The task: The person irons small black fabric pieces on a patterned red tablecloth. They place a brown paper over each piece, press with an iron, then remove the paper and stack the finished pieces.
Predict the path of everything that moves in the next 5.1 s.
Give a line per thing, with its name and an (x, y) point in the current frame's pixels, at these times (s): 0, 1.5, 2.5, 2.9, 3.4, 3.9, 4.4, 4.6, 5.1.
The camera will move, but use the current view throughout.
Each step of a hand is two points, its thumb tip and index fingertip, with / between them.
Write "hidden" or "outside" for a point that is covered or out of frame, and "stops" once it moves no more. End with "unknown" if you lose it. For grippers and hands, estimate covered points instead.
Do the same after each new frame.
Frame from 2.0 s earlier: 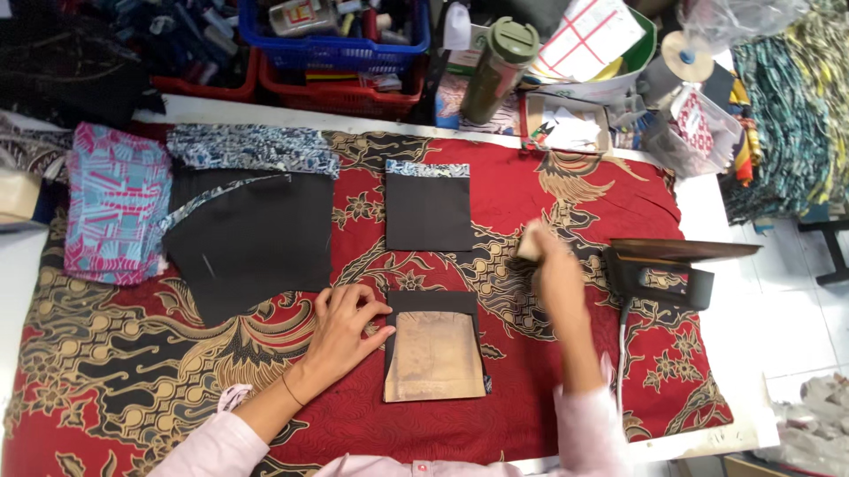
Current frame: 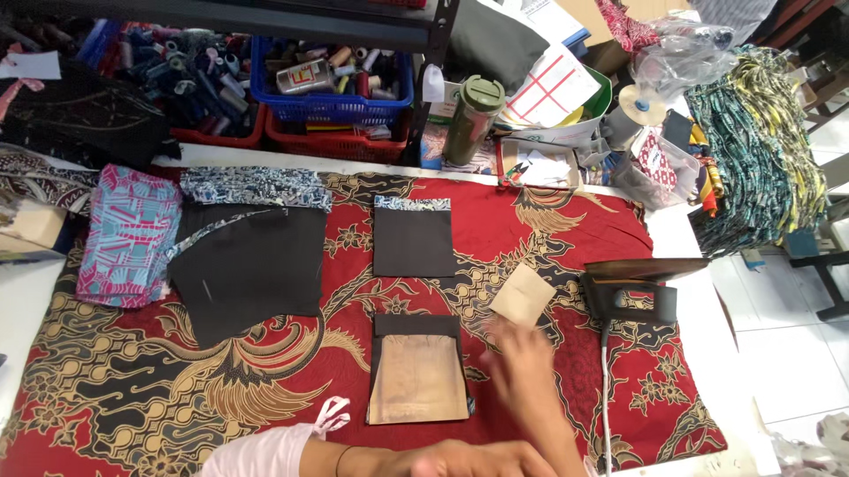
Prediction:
large brown paper template: (418, 378) (440, 392) (530, 252) stops
folded black fabric pocket with blue trim: (417, 360) (415, 374) (416, 368) (417, 371) (421, 276) (412, 234) (411, 232) (412, 240) (412, 240)
left hand: (450, 476)/outside (376, 355)/(388, 334) (359, 411)/(370, 402) (381, 402)/(380, 393) (383, 246)/(379, 249) (379, 194)/(373, 208) (380, 198)/(368, 189) (395, 207)/(396, 187) (417, 238)/(416, 200)
right hand: (486, 357)/(484, 326) (515, 408)/(503, 395) (461, 417)/(457, 397) (441, 440)/(453, 402) (471, 262)/(468, 258) (445, 205)/(449, 203) (446, 201)/(457, 199) (444, 253)/(450, 236) (451, 273)/(444, 267)

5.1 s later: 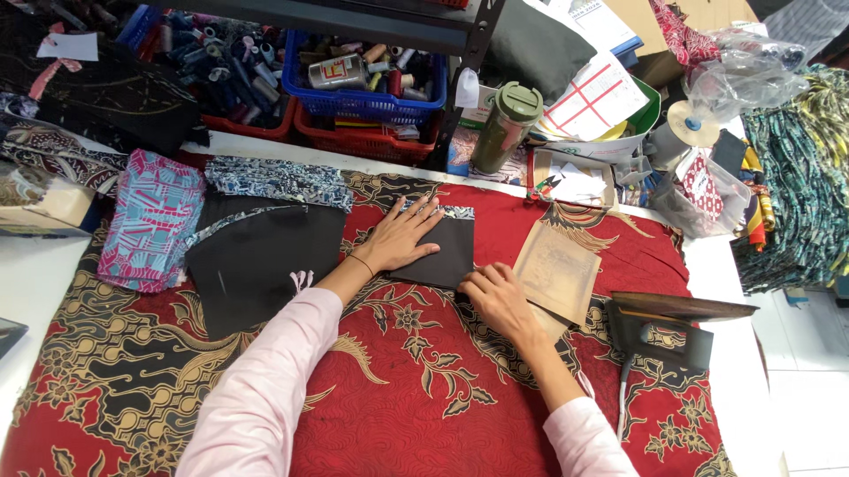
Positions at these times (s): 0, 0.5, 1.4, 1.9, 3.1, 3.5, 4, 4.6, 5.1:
black clothes iron: (666, 330) (666, 330) (666, 330) (663, 333) (501, 444) (704, 370) (682, 364) stops
large brown paper template: (557, 272) (557, 272) (557, 272) (557, 272) (557, 272) (557, 272) (557, 272) (562, 285) (444, 376)
black fabric piece with blue trim: (252, 272) (252, 272) (254, 280) (394, 322) (422, 362) (425, 365) (431, 321) (425, 370) (425, 376)
left hand: (439, 248)/(441, 208) (445, 249)/(440, 208) (268, 244)/(254, 227) (374, 343)/(368, 329) (392, 341)/(398, 294) (396, 331)/(393, 326) (431, 311)/(432, 302) (424, 440)/(426, 434) (393, 406)/(382, 400)
right hand: (470, 290)/(463, 283) (450, 236)/(455, 207) (543, 333)/(550, 313) (643, 351)/(683, 341) (476, 436)/(502, 415) (726, 378)/(728, 374) (597, 380)/(609, 376) (592, 338)/(590, 315) (474, 441)/(467, 414)

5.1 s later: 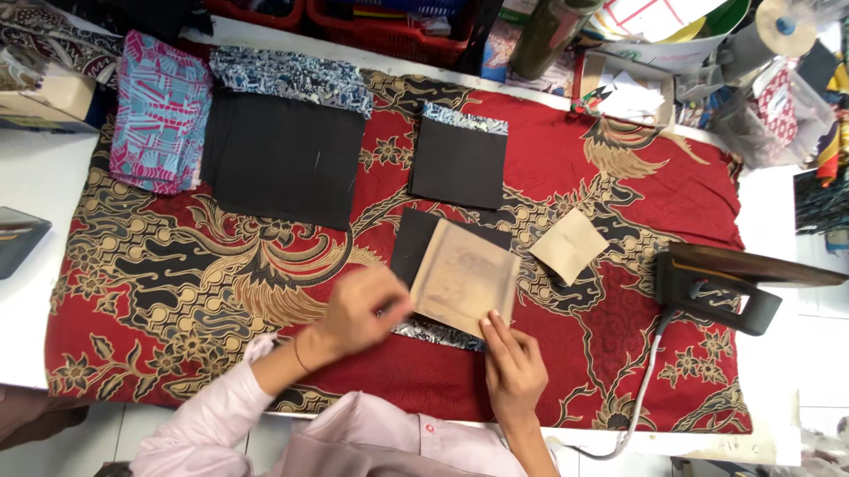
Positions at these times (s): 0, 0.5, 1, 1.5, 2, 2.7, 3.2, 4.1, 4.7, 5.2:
large brown paper template: (466, 280) (446, 289) (448, 293) (448, 289) (446, 291) (443, 288) (447, 288) stops
left hand: (413, 305)/(402, 298) (400, 311)/(418, 240) (399, 331)/(416, 240) (400, 330)/(414, 242) (400, 327)/(415, 241) (406, 333)/(418, 243) (405, 333)/(419, 243) (406, 334)/(419, 244) (433, 334)/(464, 298) (484, 334)/(516, 314)
right hand: (490, 343)/(488, 318) (469, 353)/(462, 328) (476, 351)/(477, 325) (480, 345)/(483, 320) (480, 347)/(480, 322) (475, 348)/(474, 324) (484, 347)/(475, 324) (483, 347)/(478, 324) (484, 344)/(487, 316) (482, 346)/(498, 340)

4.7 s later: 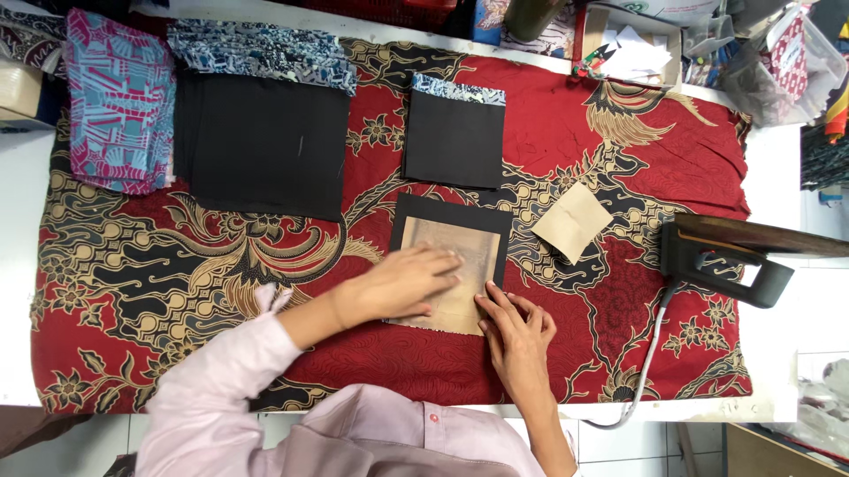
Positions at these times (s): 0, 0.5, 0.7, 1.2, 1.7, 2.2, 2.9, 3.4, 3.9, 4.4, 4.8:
black clothes iron: (735, 254) (735, 254) (735, 254) (738, 247) (540, 354) (515, 342) (510, 282) (586, 345) (702, 233) stops
small tan cardboard square: (572, 223) (572, 223) (572, 223) (572, 223) (572, 223) (572, 223) (572, 223) (572, 223) (572, 223) (577, 204) (507, 294)
left hand: (429, 316)/(459, 276) (482, 311)/(514, 288) (472, 315)/(497, 299) (459, 305)/(488, 297) (461, 307)/(489, 297) (448, 306)/(477, 270) (444, 302)/(483, 248) stops
right hand: (482, 323)/(484, 294) (480, 324)/(497, 316) (477, 339)/(492, 319) (716, 256)/(748, 257) (549, 333)/(566, 344) (520, 326)/(546, 339) (518, 262)/(545, 274) (604, 344)/(627, 325) (675, 263)/(692, 252) (579, 238)/(580, 204) (525, 325)/(492, 283)

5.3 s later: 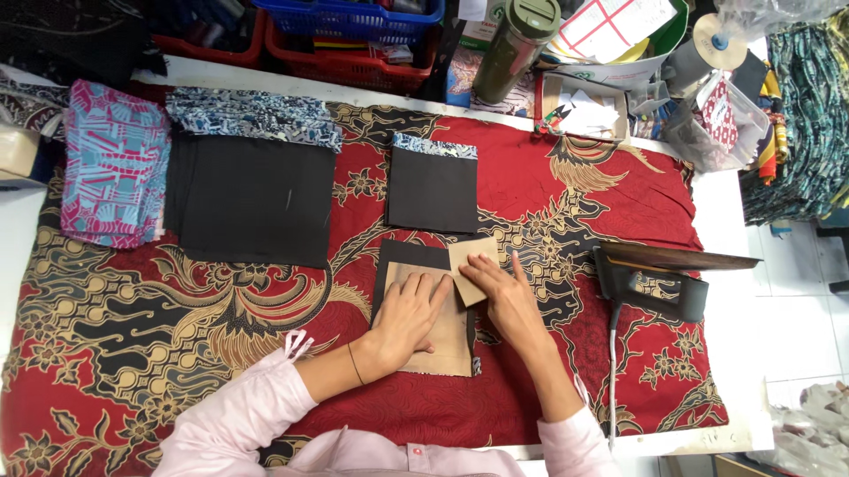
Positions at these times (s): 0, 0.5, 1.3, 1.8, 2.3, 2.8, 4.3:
black clothes iron: (657, 278) (657, 278) (657, 278) (657, 278) (657, 278) (609, 291) (408, 365)
small tan cardboard square: (476, 269) (547, 230) (550, 237) stops
left hand: (427, 348)/(445, 272) (394, 337)/(418, 273) (367, 349)/(360, 326) (381, 358)/(389, 317) (380, 360)/(405, 297) (380, 354)/(410, 290) (395, 268)/(404, 270)
right hand: (496, 287)/(465, 262) (519, 273)/(518, 234) (403, 349)/(403, 301) (405, 349)/(405, 300) (590, 307)/(629, 311) (630, 296)/(630, 290) (404, 357)/(431, 354)

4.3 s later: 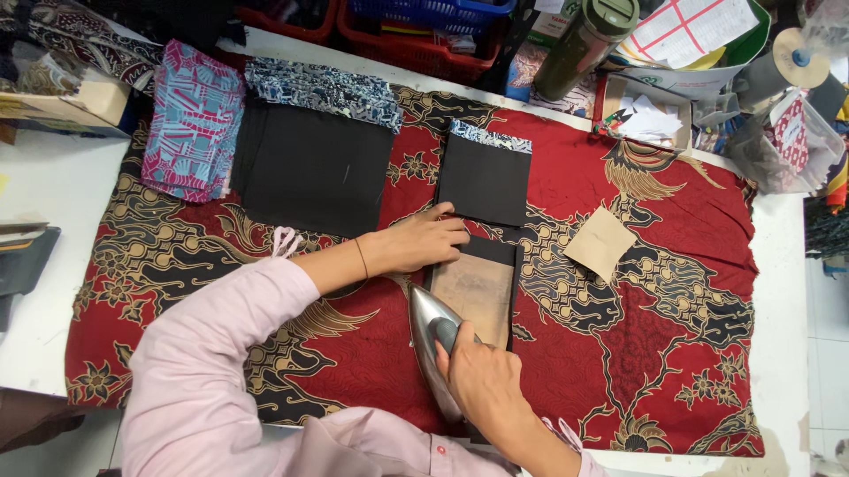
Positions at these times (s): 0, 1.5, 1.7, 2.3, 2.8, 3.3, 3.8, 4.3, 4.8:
black clothes iron: (444, 351) (550, 301) (709, 284) (723, 292) stops
small tan cardboard square: (600, 244) (600, 244) (600, 244) (603, 244) (408, 271) (425, 268) (509, 227) (619, 236) (619, 236)
left hand: (439, 258)/(446, 261) (414, 325)/(427, 308) (421, 326)/(436, 308) (455, 338)/(463, 326) (466, 352)/(462, 346) (468, 351)/(463, 343) (472, 329)/(473, 322) (488, 320)/(501, 304) (486, 315)/(504, 297)
right hand: (439, 345)/(465, 346) (570, 292)/(590, 288) (725, 309)/(740, 310) (587, 275)/(597, 238) (429, 302)/(399, 288) (444, 297)/(410, 282) (528, 259)/(505, 225) (522, 270)/(533, 255) (524, 266)/(529, 256)

